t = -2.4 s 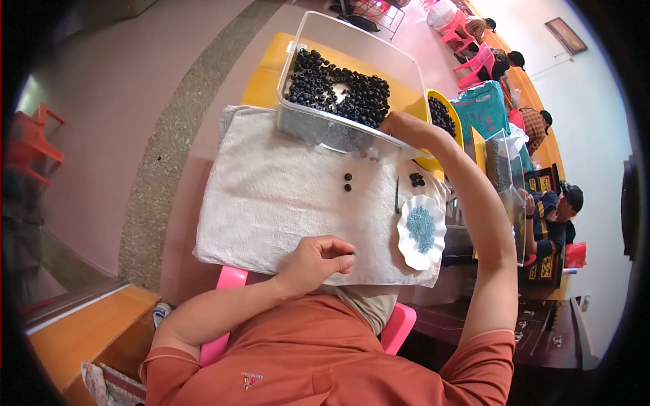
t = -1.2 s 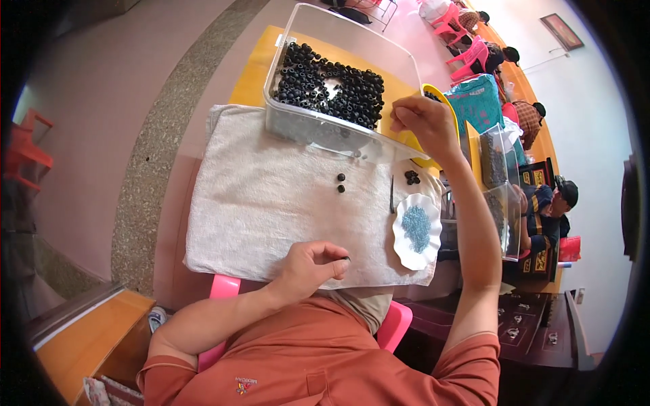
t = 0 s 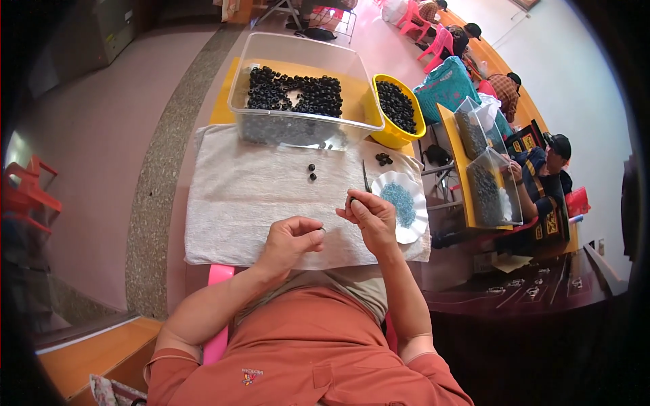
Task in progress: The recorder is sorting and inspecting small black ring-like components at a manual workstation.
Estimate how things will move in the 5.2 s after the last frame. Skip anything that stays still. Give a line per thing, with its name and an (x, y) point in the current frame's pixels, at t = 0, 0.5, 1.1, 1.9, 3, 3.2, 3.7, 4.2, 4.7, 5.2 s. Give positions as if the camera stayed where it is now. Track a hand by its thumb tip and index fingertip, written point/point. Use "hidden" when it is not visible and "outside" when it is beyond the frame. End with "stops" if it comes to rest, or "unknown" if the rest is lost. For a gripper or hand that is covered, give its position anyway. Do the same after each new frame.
small black round cap: (350, 201) (347, 209) (335, 223) (332, 227) (335, 230) (335, 229) (327, 227) stops
right hand: (356, 202)/(348, 194) (351, 210)/(344, 204) (339, 225)/(334, 217) (336, 232)/(334, 224) (338, 234)/(338, 228) (340, 232)/(337, 227) (331, 232)/(329, 228) (331, 233)/(329, 228) (329, 233)/(329, 228) (323, 240)/(327, 227)

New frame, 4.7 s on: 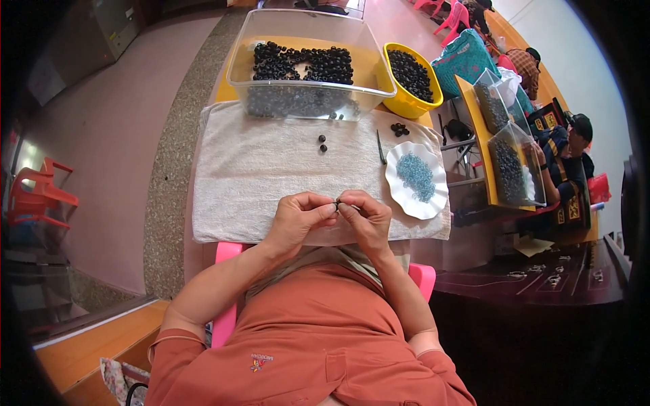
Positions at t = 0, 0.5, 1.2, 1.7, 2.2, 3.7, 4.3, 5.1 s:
small black ring: (336, 202) (336, 202) (335, 204) (333, 202) (336, 201) (335, 203) (336, 205) (394, 158)
small black round cap: (338, 202) (338, 203) (336, 205) (335, 204) (337, 202) (336, 204) (337, 206) (394, 158)
right hand: (341, 207)/(341, 202) (334, 215)/(339, 201) (330, 216)/(336, 202) (331, 214)/(338, 198) (334, 210)/(341, 196) (336, 208)/(339, 199) (336, 211)/(341, 198) (388, 165)/(398, 152)

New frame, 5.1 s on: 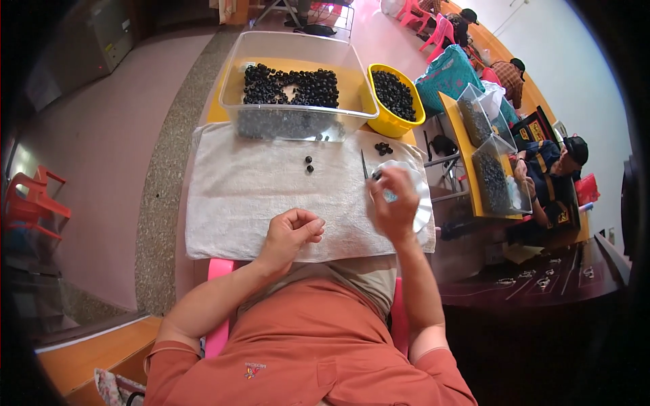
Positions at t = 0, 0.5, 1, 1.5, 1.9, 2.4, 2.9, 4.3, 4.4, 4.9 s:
small black ring: (377, 177) (432, 101) (432, 98) (431, 100) (427, 94) hidden hidden hidden hidden hidden
small black round cap: (377, 177) (432, 101) (432, 98) (431, 100) (427, 94) hidden hidden hidden hidden hidden
handful of black ring components: hidden hidden hidden hidden hidden hidden hidden (275, 117) (276, 119) (290, 115)
right hand: (371, 183)/(381, 171) (427, 104)/(435, 95) (427, 101)/(436, 91) (426, 104)/(435, 94) (423, 98)/(431, 90) (392, 104)/(394, 98) (337, 111)/(335, 104) (271, 123)/(267, 107) (273, 124)/(270, 108) (285, 113)/(288, 109)

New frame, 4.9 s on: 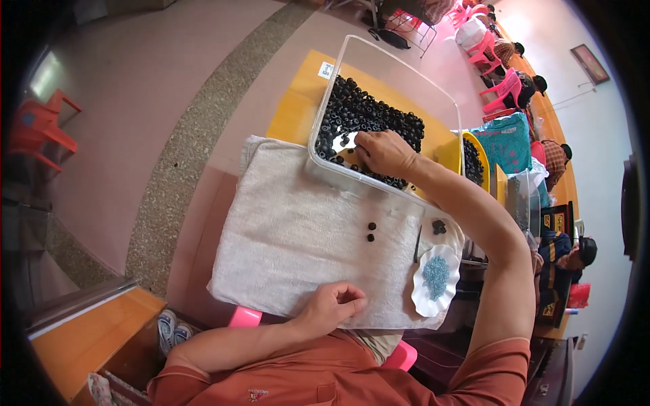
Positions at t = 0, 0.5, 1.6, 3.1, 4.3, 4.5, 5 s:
handful of black ring components: (363, 152) (444, 177) (369, 247) stops
small black ring: hidden hidden hidden (389, 276) (363, 296) (364, 294) (391, 265)
left hand: (364, 302)/(362, 301) (366, 301)/(363, 300) (361, 295)/(361, 293) stops
right hand: (360, 150)/(363, 146) (422, 170)/(424, 165) (382, 260)/(387, 248) (386, 280)/(391, 276) (362, 301)/(366, 296) (364, 300)/(368, 296) (393, 273)/(395, 267)

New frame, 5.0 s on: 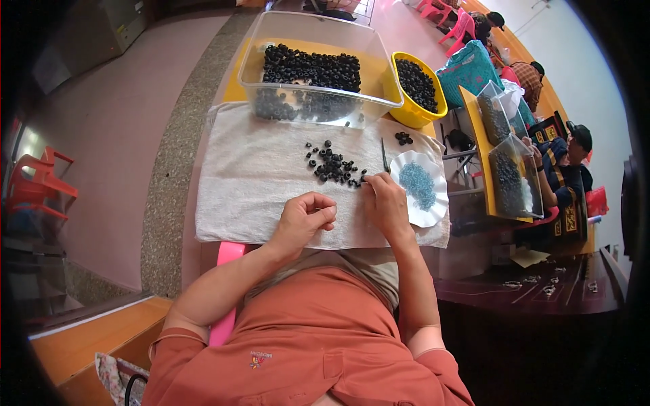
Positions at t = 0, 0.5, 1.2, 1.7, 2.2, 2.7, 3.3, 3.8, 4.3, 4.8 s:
small black ring: (363, 180) (363, 179) (362, 186) (340, 210) stops
tiny blue translucent piece: hidden hidden hidden hidden hidden hidden hidden hidden (406, 207) (411, 195)
right hand: (368, 188)/(368, 182) (367, 184)/(366, 177) (362, 193)/(367, 183) (341, 220)/(343, 205) (339, 217)/(341, 204) (367, 215)/(366, 203) (421, 205)/(418, 202) (416, 205)/(414, 206) (411, 209)/(413, 207) (416, 201)/(413, 196)

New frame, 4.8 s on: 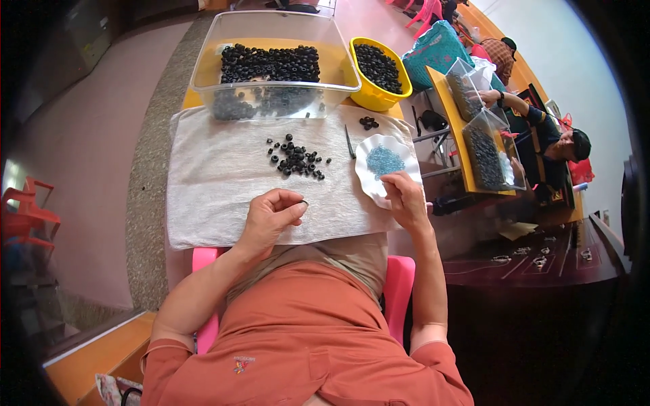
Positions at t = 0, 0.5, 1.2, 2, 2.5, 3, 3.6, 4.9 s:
tiny blue translucent piece: (382, 180) (313, 203) (308, 205) hidden hidden hidden hidden hidden
tiny black insert: hidden hidden hidden (324, 176) (321, 179) (325, 180) (329, 183) (312, 202)
right hand: (388, 185)/(384, 180) (321, 204)/(316, 204) (314, 202)/(309, 209) (329, 182)/(330, 175) (324, 184)/(329, 182) (331, 186)/(328, 178) (331, 188)/(328, 182) (315, 205)/(312, 200)

